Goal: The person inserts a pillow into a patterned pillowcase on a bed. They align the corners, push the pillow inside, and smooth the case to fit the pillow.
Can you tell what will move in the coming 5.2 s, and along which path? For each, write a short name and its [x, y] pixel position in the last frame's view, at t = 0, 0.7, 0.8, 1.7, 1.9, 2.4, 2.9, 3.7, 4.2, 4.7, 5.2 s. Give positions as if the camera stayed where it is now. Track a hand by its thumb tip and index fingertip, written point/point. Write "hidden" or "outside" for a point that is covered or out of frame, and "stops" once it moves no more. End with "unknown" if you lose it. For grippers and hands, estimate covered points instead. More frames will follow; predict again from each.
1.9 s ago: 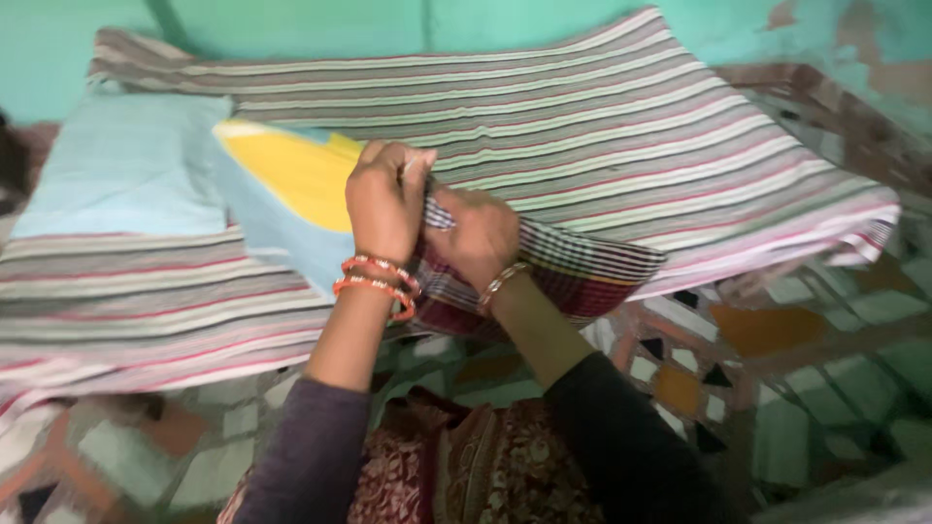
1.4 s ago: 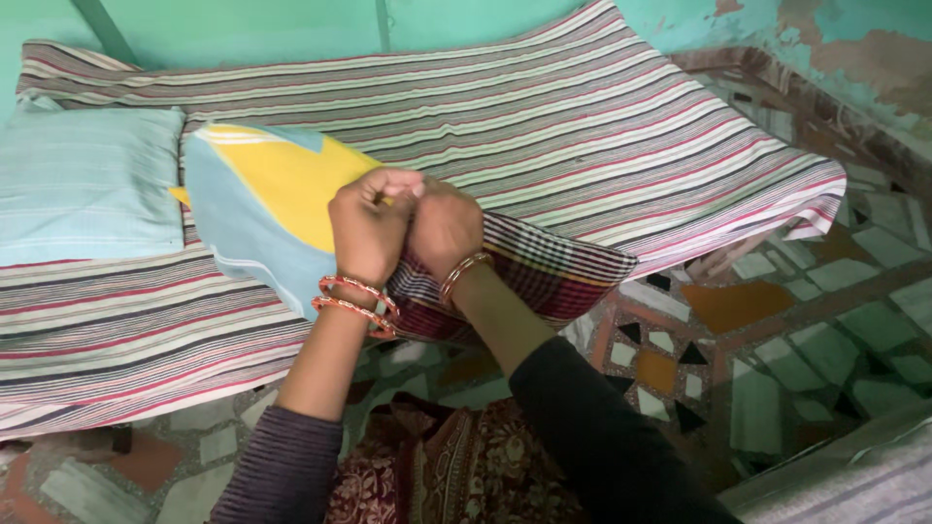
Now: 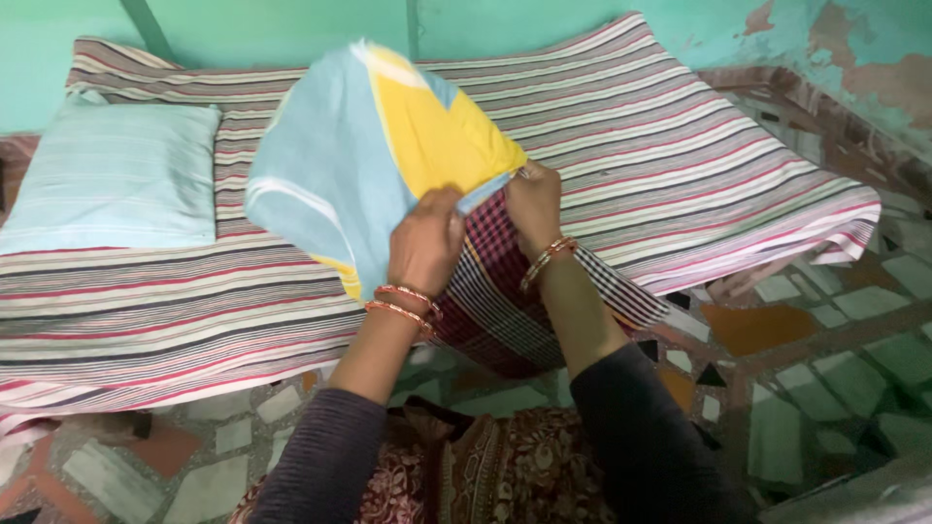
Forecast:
maroon plaid pillow: [495, 288] [461, 318] [454, 309] [425, 323] [415, 325] [454, 299] [452, 302] [430, 337] [424, 337] [439, 343] [457, 312]
blue and yellow patterned pillowcase: [364, 167] [368, 142] [382, 123] [342, 178] [338, 197] [324, 193] [317, 197] [344, 208] [342, 217] [368, 225] [369, 208]
left hand: [464, 212]/[461, 200] [470, 238]/[420, 174] [428, 237]/[381, 181] [360, 213]/[345, 223] [332, 211]/[340, 223] [380, 229]/[358, 216] [364, 209]/[368, 212] [386, 264]/[358, 279] [370, 266]/[359, 252] [390, 311]/[381, 305] [405, 271]/[379, 259]
right hand: [501, 173]/[491, 159] [499, 151]/[480, 148] [517, 141]/[493, 137] [432, 238]/[462, 216] [355, 313]/[404, 221] [417, 235]/[432, 201] [411, 238]/[423, 207] [400, 270]/[410, 253] [420, 271]/[423, 217] [475, 269]/[474, 261] [449, 221]/[466, 210]

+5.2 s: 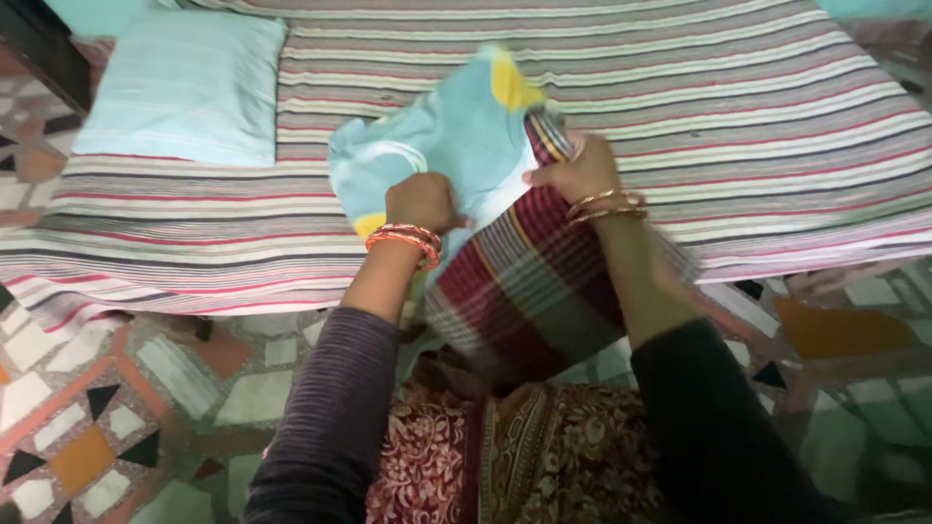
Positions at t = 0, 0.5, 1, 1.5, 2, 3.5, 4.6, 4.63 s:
maroon plaid pillow: [521, 277] [624, 203] [618, 206] [617, 218] [627, 210] [553, 256] [571, 259] [569, 256]
blue and yellow patterned pillowcase: [440, 153] [347, 123] [342, 153] [360, 167] [387, 163] [429, 150] [435, 165] [434, 169]
left hand: [469, 225]/[443, 210] [460, 123]/[393, 65] [436, 98]/[434, 107] [504, 120]/[500, 130] [512, 147]/[508, 129] [403, 184]/[394, 200] [406, 272]/[404, 255] [403, 266]/[397, 250]
right hand: [527, 177]/[546, 166] [501, 173]/[489, 150] [465, 187]/[481, 166] [477, 173]/[492, 174] [504, 142]/[519, 109] [453, 266]/[467, 239] [454, 248]/[460, 252] [459, 246]/[467, 247]

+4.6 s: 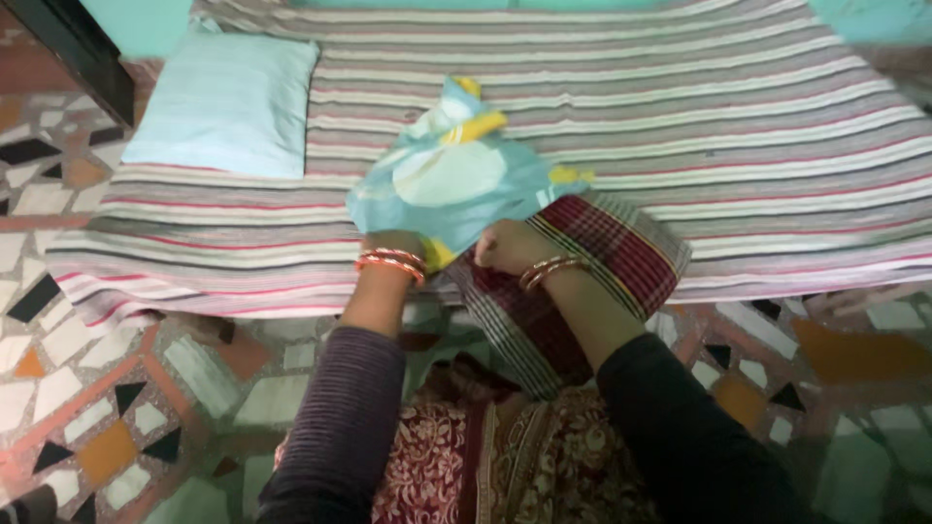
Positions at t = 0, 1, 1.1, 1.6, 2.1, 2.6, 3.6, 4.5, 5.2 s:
maroon plaid pillow: [590, 262] [610, 274] [602, 270] [598, 263] [598, 265] [590, 255] [591, 258] [555, 271] [573, 297]
blue and yellow patterned pillowcase: [459, 175] [476, 179] [471, 180] [476, 186] [449, 179] [443, 172] [428, 153] [451, 177] [472, 184]
left hand: [426, 268]/[420, 253] [562, 260]/[552, 253] [552, 239]/[527, 241] [407, 156]/[381, 141] [298, 119]/[262, 125] [380, 258]/[364, 256] [533, 243]/[520, 253] [447, 213]/[422, 191] [454, 241]/[426, 187]
right hand: [481, 249]/[488, 251] [476, 295]/[499, 243] [481, 297]/[504, 253] [496, 258]/[506, 203] [500, 269]/[507, 220] [482, 310]/[492, 218] [497, 217]/[515, 178] [593, 236]/[598, 239] [599, 213]/[589, 167]

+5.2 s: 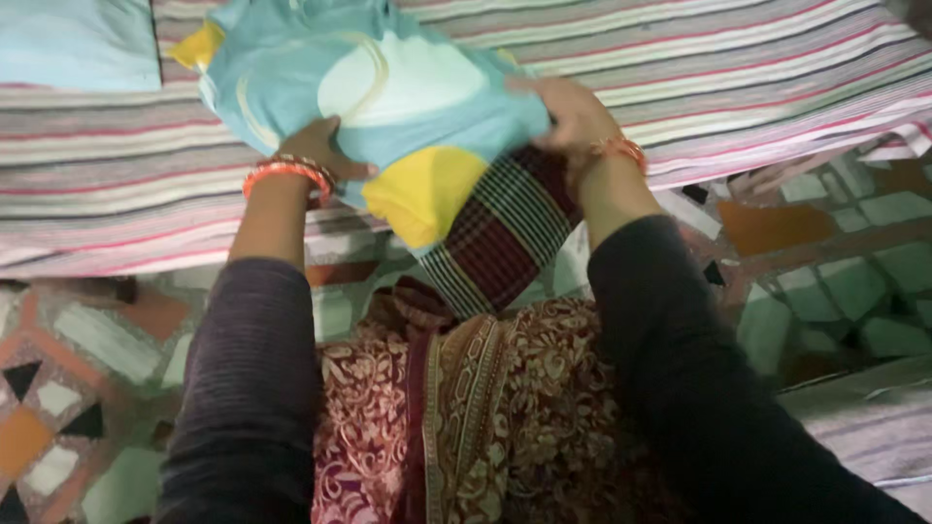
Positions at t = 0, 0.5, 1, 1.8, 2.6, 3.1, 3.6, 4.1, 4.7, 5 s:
maroon plaid pillow: [502, 226] [500, 238] [524, 150] [384, 115] [525, 146] [485, 175] [468, 97] outside [400, 94] [348, 98]
blue and yellow patterned pillowcase: [379, 109] [385, 112] [358, 68] [227, 116] [262, 119] [266, 135] [271, 126] outside [255, 5] [258, 6]
left hand: [370, 179]/[330, 119] [369, 195]/[335, 135] [381, 168]/[311, 96] [322, 86]/[324, 106] [449, 122]/[439, 152] [451, 186]/[424, 160] [395, 124]/[387, 123] [454, 159]/[454, 136] [305, 54]/[255, 35] [315, 70]/[292, 41]
right hand: [521, 130]/[505, 77] [534, 123]/[580, 119] outside [379, 152]/[402, 108] [430, 111]/[440, 106] [480, 145]/[494, 134] [489, 33]/[509, 23] [469, 8]/outside [425, 136]/[445, 72] [366, 158]/[369, 50]

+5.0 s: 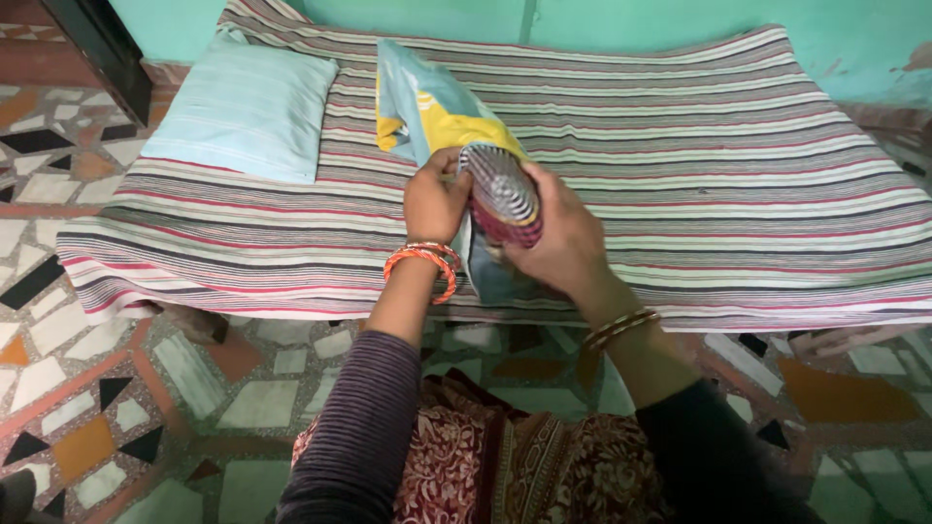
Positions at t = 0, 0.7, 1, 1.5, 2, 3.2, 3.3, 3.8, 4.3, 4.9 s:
maroon plaid pillow: [502, 196] [521, 213] [564, 213] [578, 264] [619, 269] [526, 265] [518, 260] [536, 213] [634, 282] [578, 282]
blue and yellow patterned pillowcase: [444, 124] [429, 144] [467, 167] [488, 165] [559, 119] [538, 177] [537, 177] [531, 163] [540, 189] [527, 193]
left hand: [470, 170]/[458, 148] [508, 165]/[517, 162] [560, 196]/[566, 198] [551, 319]/[509, 258] [523, 215]/[522, 217] [472, 247]/[449, 246] [460, 242]/[448, 247] [505, 187]/[493, 189] [544, 284]/[511, 287] [527, 293]/[499, 276]
right hand: [503, 241]/[528, 167] [501, 213]/[528, 193] [539, 191]/[589, 166] [568, 161]/[572, 146] [805, 118]/[775, 81] [541, 292]/[553, 250] [526, 284]/[540, 231] [547, 233]/[569, 197] [535, 286]/[552, 239] [596, 257]/[603, 243]

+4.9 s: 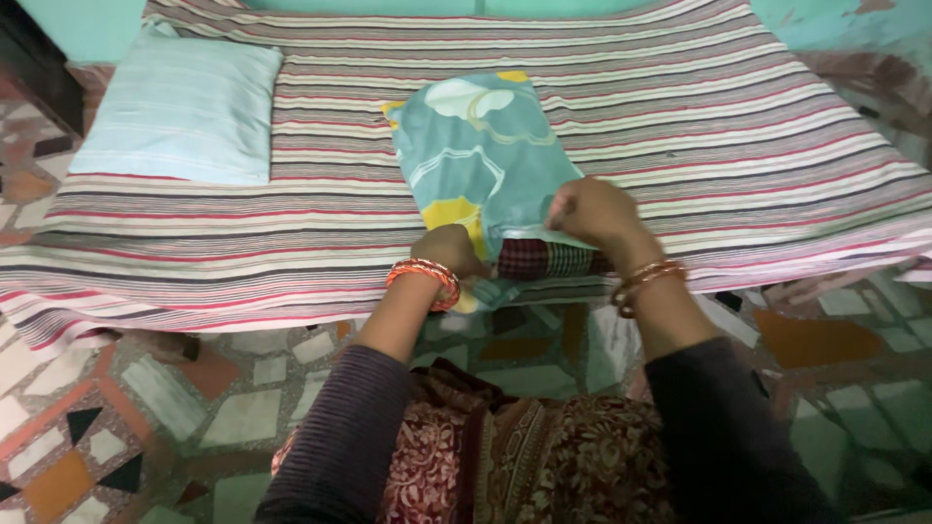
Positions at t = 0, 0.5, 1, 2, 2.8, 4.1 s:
maroon plaid pillow: [542, 259] [567, 266] hidden hidden hidden hidden
blue and yellow patterned pillowcase: [481, 175] [486, 179] [485, 186] [445, 169] [456, 168] [432, 184]
left hand: [491, 277]/[462, 262] [467, 301]/[450, 284] [462, 276]/[429, 226] [381, 198]/[307, 169] [490, 259]/[464, 182] [492, 212]/[503, 192]
right hand: [556, 232]/[562, 217] [600, 247]/[602, 237] [597, 275]/[619, 216] [528, 272]/[533, 208] [585, 245]/[595, 219] [522, 267]/[526, 268]

